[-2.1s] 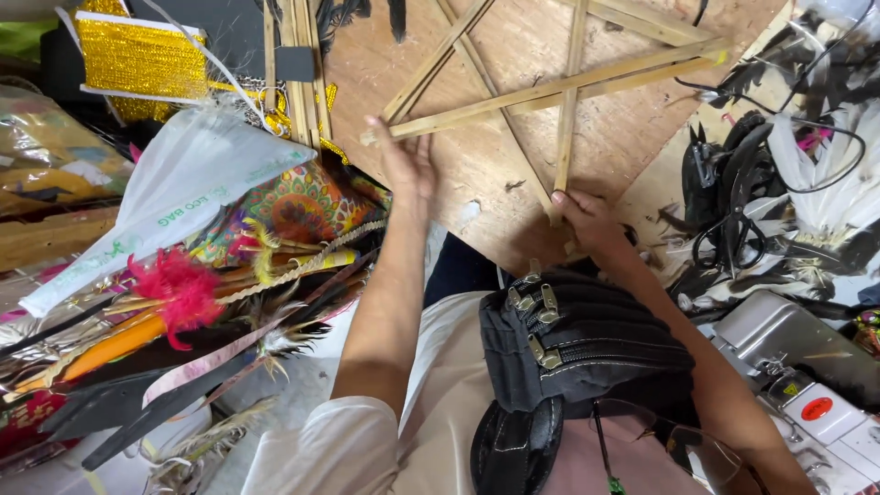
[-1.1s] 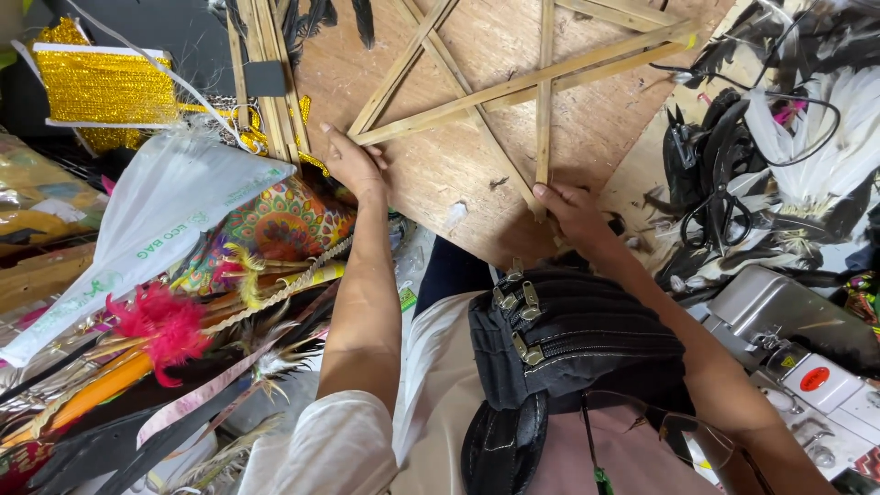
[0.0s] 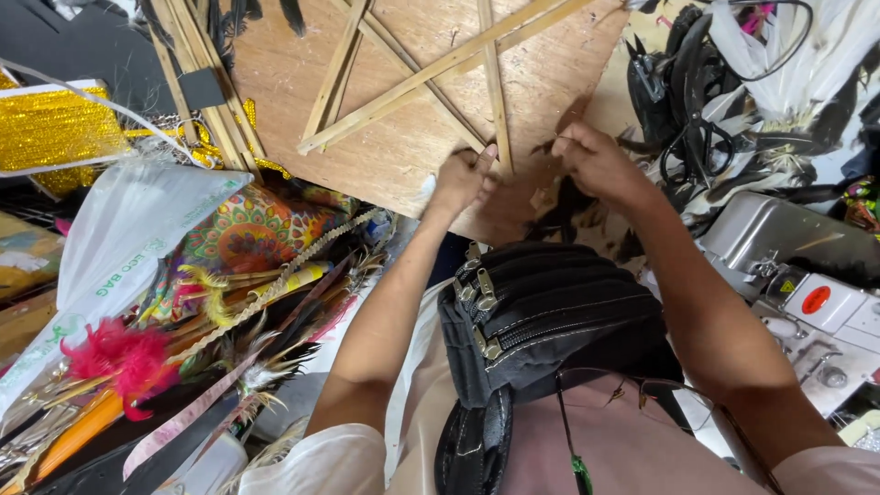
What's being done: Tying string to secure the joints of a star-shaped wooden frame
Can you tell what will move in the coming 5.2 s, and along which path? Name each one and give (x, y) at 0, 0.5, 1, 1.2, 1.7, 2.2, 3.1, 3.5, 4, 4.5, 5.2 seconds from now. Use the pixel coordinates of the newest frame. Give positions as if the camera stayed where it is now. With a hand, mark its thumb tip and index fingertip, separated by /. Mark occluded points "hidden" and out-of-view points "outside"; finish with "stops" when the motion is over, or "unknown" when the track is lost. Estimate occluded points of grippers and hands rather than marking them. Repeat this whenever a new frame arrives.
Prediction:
star-shaped wooden frame: (426, 34) (428, 47) (428, 47) (428, 47) (422, 56) (422, 57) outside outside outside (495, 1) (499, 19)
thin tying string: hidden (552, 146) (522, 121) (442, 83) hidden hidden hidden hidden hidden (699, 125) (665, 154)
left hand: (498, 148)/(493, 170) (530, 140)/(537, 153) (511, 111)/(501, 136) (416, 78)/(422, 101) (495, 150)/(489, 114) (462, 155)/(491, 136) (600, 117)/(584, 81) (613, 102)/(617, 74) (617, 113)/(627, 92) (597, 160)/(608, 144) (557, 145)/(566, 140)
right hand: (555, 142)/(555, 156) (565, 148)/(563, 160) (532, 125)/(529, 136) (569, 108)/(561, 127) (576, 114)/(576, 128) (529, 151)/(537, 163) (643, 128)/(633, 120) (610, 138)/(593, 173) (554, 179)/(566, 206) (718, 105)/(703, 144) (615, 177)/(586, 216)

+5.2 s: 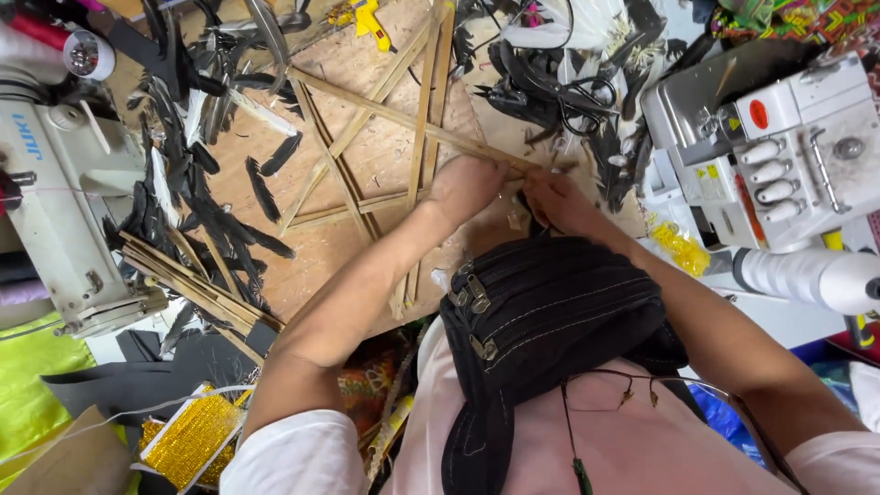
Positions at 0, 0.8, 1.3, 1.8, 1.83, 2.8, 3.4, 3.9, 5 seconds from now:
star-shaped wooden frame: (384, 159) (379, 171) (370, 164) (354, 164) (350, 161) (352, 155) (337, 156) (331, 175) (335, 177)
thin tying string: (532, 139) (533, 170) (546, 151) (538, 155) (538, 155) (523, 163) (509, 163) (487, 152) (489, 165)
left hand: (486, 185)/(488, 178) (529, 156)/(544, 164) (518, 175)/(536, 174) (508, 165)/(523, 154) (508, 159)/(522, 148) (505, 120)/(521, 114) (491, 148)/(507, 137) (478, 174)/(492, 176) (475, 165)/(485, 183)
right hand: (527, 174)/(535, 210) (530, 189)/(528, 207) (554, 136)/(555, 148) (505, 144)/(507, 151) (500, 147)/(503, 156) (521, 181)/(530, 206) (517, 166)/(530, 188) (492, 149)/(501, 169) (502, 163)/(495, 165)

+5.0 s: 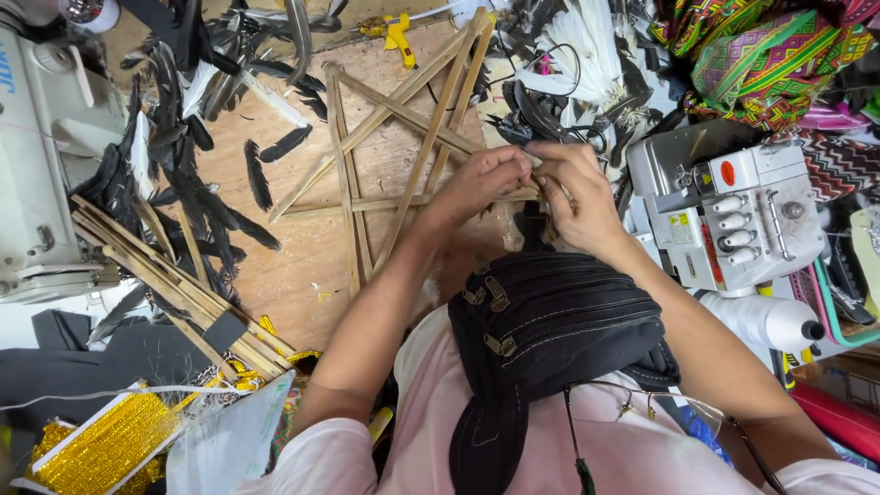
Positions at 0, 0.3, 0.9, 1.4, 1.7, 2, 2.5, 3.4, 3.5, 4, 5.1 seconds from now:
star-shaped wooden frame: (388, 158) (379, 152) (375, 154) (373, 155) (373, 157) (374, 157) (368, 157) (370, 161) (372, 162) (372, 153) (367, 167)
thin tying string: (533, 170) (526, 158) (513, 160) (531, 163) (535, 157) (519, 163) (518, 155) (526, 169) (530, 166) (525, 152) hidden
left hand: (526, 166)/(532, 184) (520, 161)/(523, 157) (511, 152)/(521, 151) (520, 168)/(526, 164) (513, 160)/(521, 157) (509, 159)/(519, 161) (512, 158)/(520, 151) (511, 166)/(519, 173) (504, 178)/(512, 187) (480, 153)/(493, 172) (461, 220)/(473, 225)
right hand: (540, 173)/(534, 174) (534, 158)/(528, 161) (519, 170)/(521, 158) (550, 143)/(543, 144) (543, 131)/(549, 124) (527, 169)/(526, 168) (519, 152)/(517, 158) (561, 100)/(553, 108) (557, 100)/(558, 100) (531, 137)/(532, 144) (513, 200)/(516, 205)

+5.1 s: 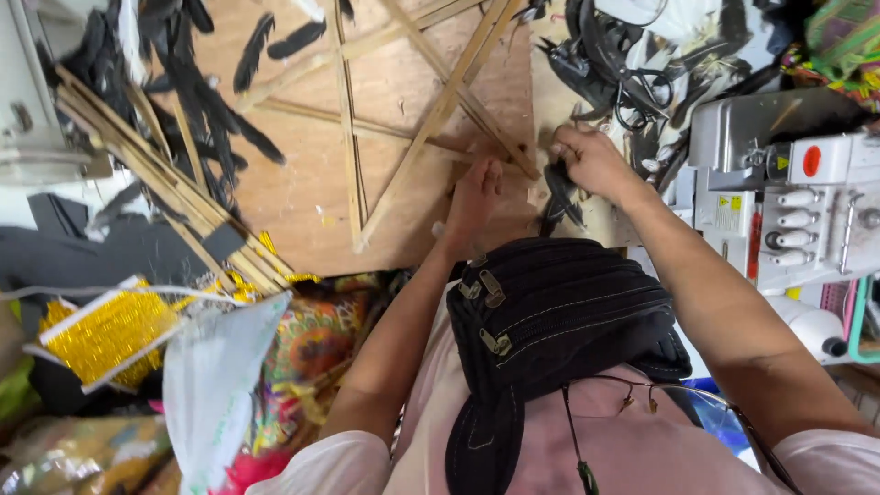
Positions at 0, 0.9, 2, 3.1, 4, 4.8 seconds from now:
star-shaped wooden frame: (392, 83) (410, 114) (409, 93) (449, 41) (426, 72) (423, 67)
left hand: (490, 164)/(502, 172) (528, 185)/(526, 189) (515, 175)/(518, 162) (589, 50)/(594, 39) (557, 138)/(560, 120) (556, 113)/(560, 114)
right hand: (552, 150)/(554, 156) (532, 167)/(538, 174) (549, 167)/(537, 162) (600, 140)/(600, 154) (595, 75)/(602, 83) (581, 97)/(588, 84)

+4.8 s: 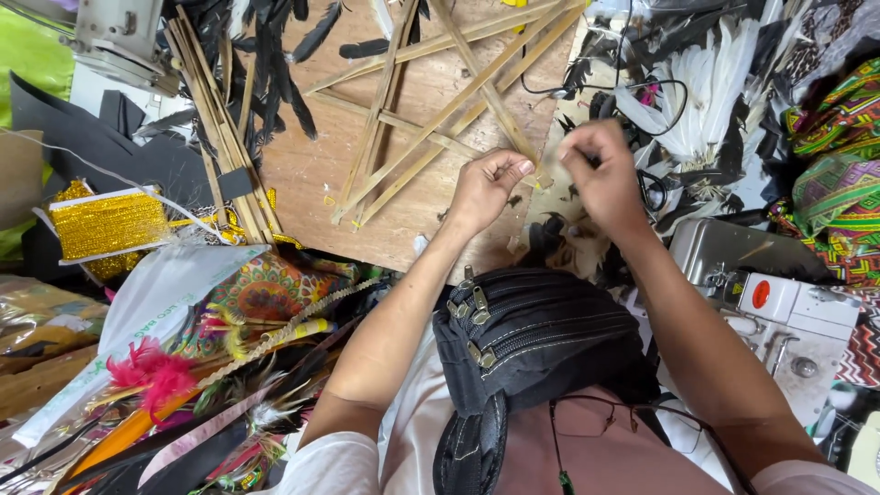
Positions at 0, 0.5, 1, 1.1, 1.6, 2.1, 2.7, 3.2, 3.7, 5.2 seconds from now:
star-shaped wooden frame: (433, 85) (426, 90) (426, 89) (424, 87) (422, 88) (413, 85) stops
thin tying string: (547, 162) (524, 182) (524, 181) (520, 180) (522, 182) (523, 164) (512, 172) (511, 175) (506, 170) (503, 171)
left hand: (532, 161)/(535, 164) (522, 180)/(521, 191) (520, 175)/(526, 182) (516, 169)/(524, 176) (519, 165)/(524, 170) (519, 168)/(525, 167) (507, 170)/(505, 183) (506, 167)/(503, 181) (503, 162)/(503, 172) (506, 155)/(508, 165)
right hand: (555, 155)/(562, 145) (531, 185)/(524, 190) (528, 175)/(529, 180) (526, 175)/(529, 176) (528, 188)/(527, 190) (529, 144)/(521, 124) (515, 174)/(507, 180) (513, 174)/(508, 180) (515, 168)/(515, 170) (506, 180)/(513, 170)

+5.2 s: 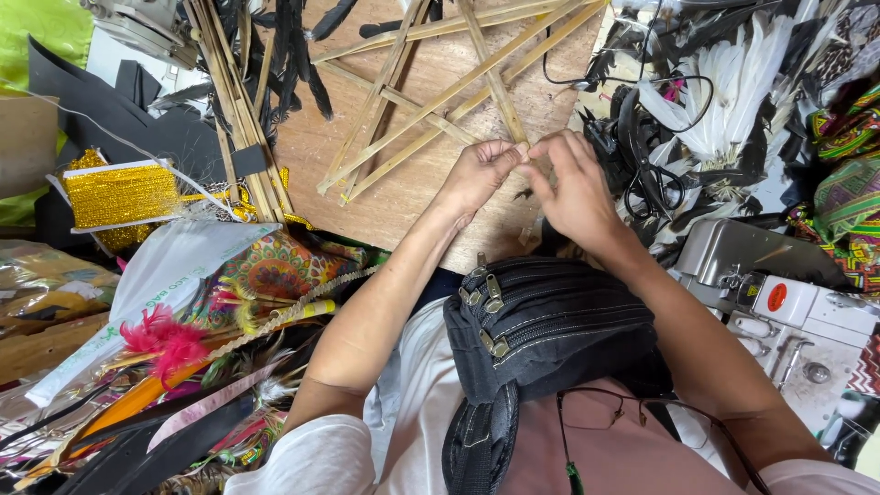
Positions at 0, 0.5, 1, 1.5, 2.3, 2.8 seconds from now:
right hand: (526, 169)/(534, 159) (540, 134)/(536, 137) (530, 158)/(526, 156) (530, 156)/(529, 156) (524, 163)/(520, 160) (553, 122)/(551, 133)

